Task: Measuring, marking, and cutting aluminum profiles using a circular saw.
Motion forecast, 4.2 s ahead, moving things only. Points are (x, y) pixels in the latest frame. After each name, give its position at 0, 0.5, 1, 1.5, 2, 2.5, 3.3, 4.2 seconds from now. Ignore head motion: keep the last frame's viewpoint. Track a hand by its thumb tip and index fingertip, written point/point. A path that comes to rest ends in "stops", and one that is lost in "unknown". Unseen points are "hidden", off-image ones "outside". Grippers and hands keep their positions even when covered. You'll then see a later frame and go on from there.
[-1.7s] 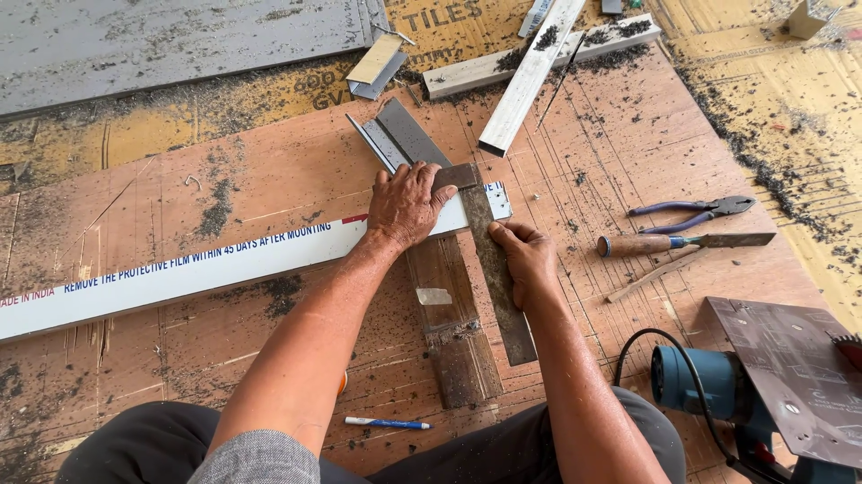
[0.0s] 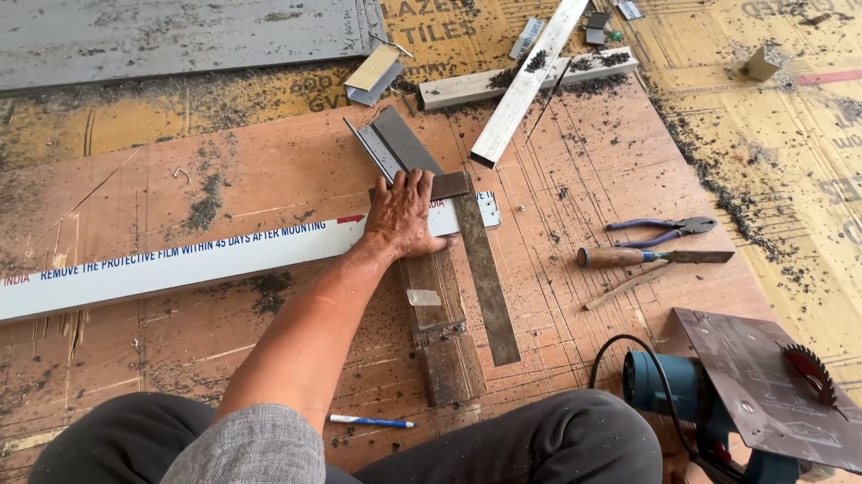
blue circular saw: (734, 390) (730, 369) (646, 256) (547, 245) (524, 245) (514, 242) (501, 230) (494, 213)

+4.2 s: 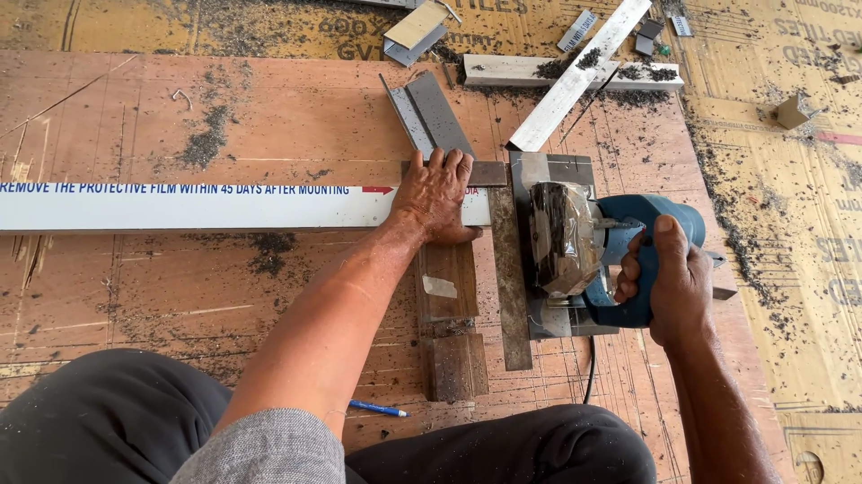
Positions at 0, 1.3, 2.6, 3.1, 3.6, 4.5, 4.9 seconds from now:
metal try square: (506, 253) (508, 248) (513, 259) (510, 259) (511, 240) (614, 212) (603, 262)
blue circular saw: (602, 249) (645, 214) hidden hidden (760, 436) stops
long white aluminum profile with printed film: (256, 207) (256, 207) (256, 207) (256, 207) (256, 207) (243, 203) (235, 207)
left hand: (480, 239)/(462, 156) (480, 236)/(464, 151) (468, 246)/(461, 156) (474, 249)/(461, 154) (483, 197)/(452, 159) (483, 166)/(450, 113) (481, 169)/(461, 138)
right hand: (669, 218)/(636, 247) (744, 186)/(691, 202) unknown

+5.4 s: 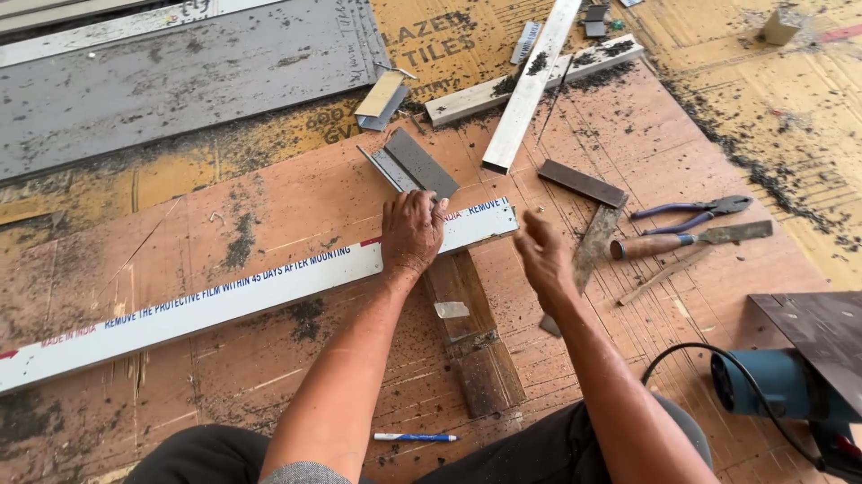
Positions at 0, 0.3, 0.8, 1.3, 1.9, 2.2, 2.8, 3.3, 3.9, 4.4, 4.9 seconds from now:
long white aluminum profile with printed film: (263, 290) (262, 291) (266, 291) (260, 293) (261, 292) (264, 291) (308, 291) (383, 250) (261, 318) (351, 305) (412, 282)
left hand: (445, 201)/(429, 196) (456, 210)/(427, 225) (452, 211)/(429, 227) (447, 212)/(425, 227) (444, 212)/(423, 229) (371, 284)/(355, 227) (124, 360)/(112, 326) (291, 296)/(286, 266) (461, 246)/(436, 185) (205, 388)/(173, 314) (220, 326)/(229, 328)
right hand: (520, 236)/(532, 212) (501, 238)/(512, 215) (513, 231)/(510, 219) (513, 227)/(508, 229) (535, 223)/(512, 229) (516, 224)/(500, 234) (491, 236)/(497, 236) (639, 213)/(612, 194) (450, 278)/(442, 253) (666, 196)/(655, 192) (690, 208)/(674, 211)

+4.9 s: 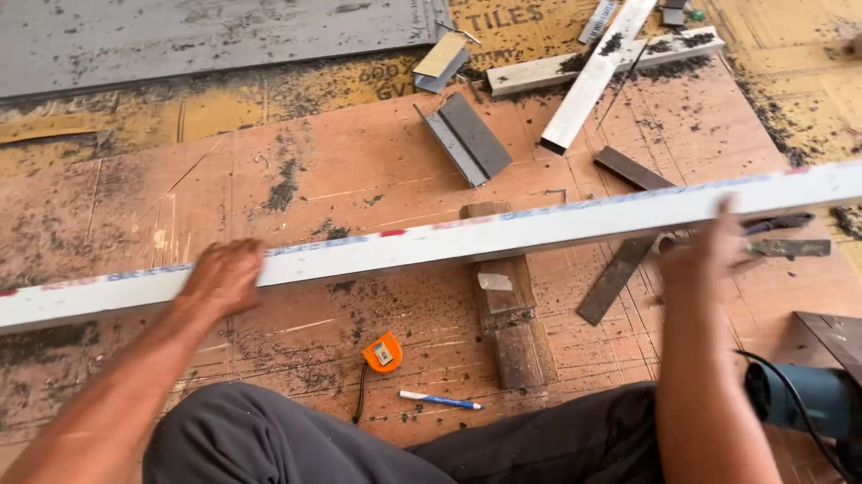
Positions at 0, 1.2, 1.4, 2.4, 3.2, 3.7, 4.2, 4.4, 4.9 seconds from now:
long white aluminum profile with printed film: (431, 245) (414, 266) (439, 266) (477, 210) (378, 217) (318, 246) (277, 260) (258, 262) (223, 286)
brown wooden block: (506, 296) (506, 296) (506, 296) (506, 296) (420, 247) (410, 245) stops
left hand: (242, 260)/(251, 264) (443, 263)/(426, 187) (285, 339)/(267, 256) (330, 254)/(313, 219) (364, 240)/(345, 189) (346, 283)/(334, 209) (182, 307)/(175, 245) (189, 310)/(173, 243) (192, 301)/(182, 277)
right hand: (725, 203)/(707, 206) (740, 210)/(675, 179) (750, 207)/(676, 191) (678, 219)/(691, 224) (472, 240)/(500, 232) (574, 220)/(562, 223) (603, 219)/(570, 211) (616, 214)/(583, 209) (544, 175)/(523, 180)

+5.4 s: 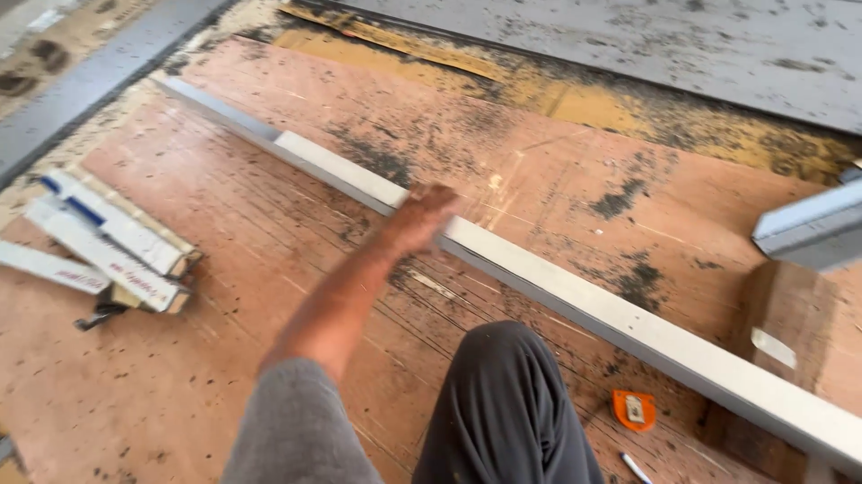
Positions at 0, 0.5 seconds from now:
long white aluminum profile with printed film: (478, 246) (657, 347)
left hand: (441, 241)/(457, 197) (351, 220)/(365, 182)
right hand: (754, 303)/(728, 301) outside

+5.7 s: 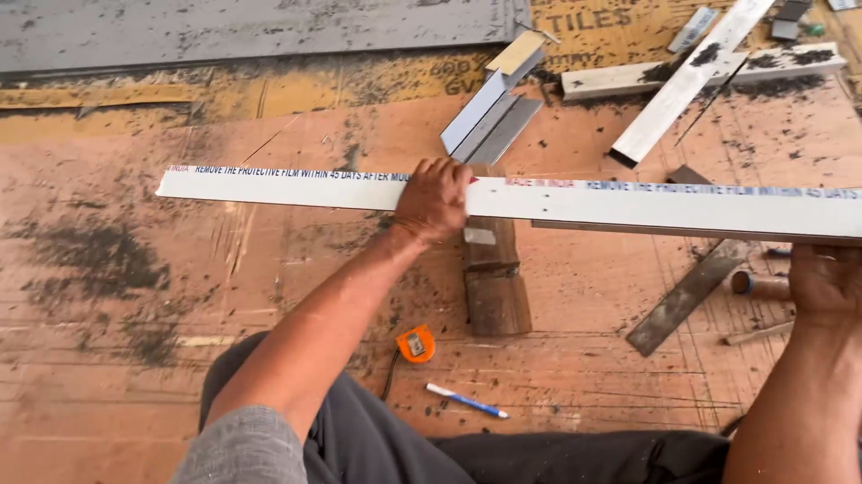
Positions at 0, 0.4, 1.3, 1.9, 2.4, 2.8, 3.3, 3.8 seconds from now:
long white aluminum profile with printed film: (512, 199) (505, 194) (453, 197) (458, 196) (474, 190) (474, 190) (452, 182) (447, 181)
blue and white pen: (466, 401) (466, 401) (466, 401) (466, 401) (466, 401) (464, 400) (492, 343) (494, 176)
left hand: (458, 182)/(458, 178) (451, 176)/(448, 174) (388, 180)/(393, 178) (406, 216)/(401, 175) (402, 199)/(410, 168) (394, 191)/(412, 168) (382, 195)/(407, 170) (403, 189)/(411, 174)
right hand: outside/(853, 214) outside/(833, 216) (734, 206)/(718, 203) (737, 210)/(719, 209) (694, 258)/(700, 249) (475, 408)/(481, 384) (500, 341)/(499, 337) (478, 173)/(480, 180)

